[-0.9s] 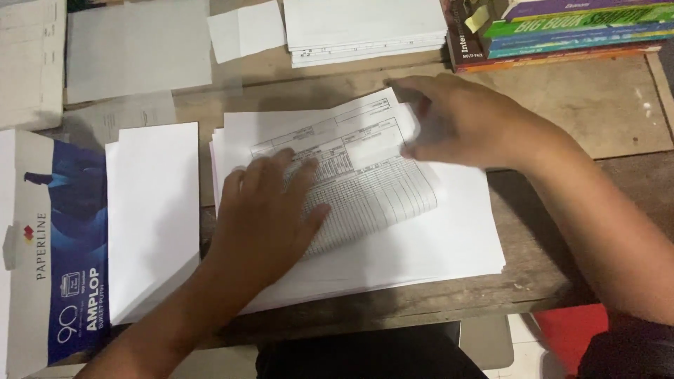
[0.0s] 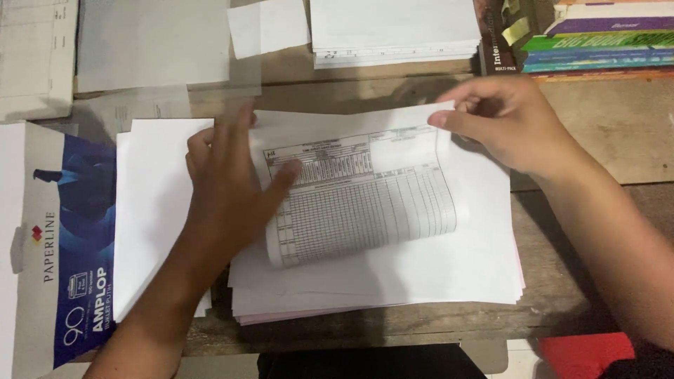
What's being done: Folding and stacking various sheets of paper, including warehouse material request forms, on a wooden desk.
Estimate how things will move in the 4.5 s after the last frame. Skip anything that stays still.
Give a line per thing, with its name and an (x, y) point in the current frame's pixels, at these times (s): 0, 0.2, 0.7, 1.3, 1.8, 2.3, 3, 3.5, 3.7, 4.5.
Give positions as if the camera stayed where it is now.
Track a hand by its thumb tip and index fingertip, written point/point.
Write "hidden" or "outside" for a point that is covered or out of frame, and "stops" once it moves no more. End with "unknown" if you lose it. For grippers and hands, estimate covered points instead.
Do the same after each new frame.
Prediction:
white printed time sheet form: (356, 189) (361, 187) (365, 191) (367, 188) (372, 187) (370, 187) (371, 198) stops
left hand: (298, 163)/(255, 105) (273, 147)/(274, 138) (270, 145)/(268, 171) (269, 145)/(276, 147) (271, 145)/(279, 143) (261, 138)/(269, 140) (283, 151)/(280, 162) (283, 151)/(284, 159) (288, 150)/(284, 153) (290, 172)/(285, 150)
right hand: (435, 119)/(431, 110) (454, 130)/(458, 123) (471, 138)/(476, 128) (471, 127)/(478, 126) (475, 125)/(480, 122) (473, 125)/(478, 122) (446, 130)/(446, 130) (440, 136)/(440, 136) (443, 137)/(440, 133) (439, 149)/(443, 137)

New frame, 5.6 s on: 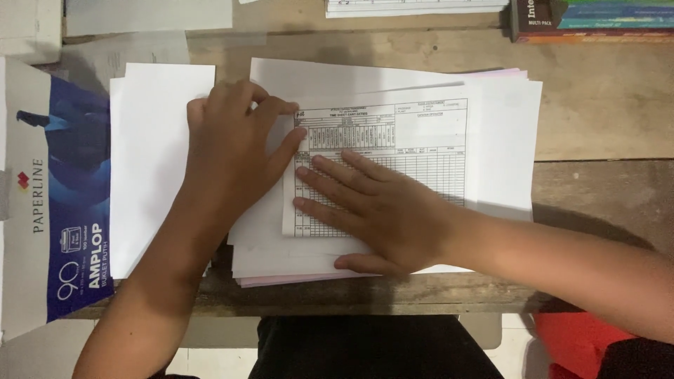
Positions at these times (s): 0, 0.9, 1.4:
left hand: (298, 128)/(292, 109) (357, 302)/(333, 239) (338, 295)/(317, 239)

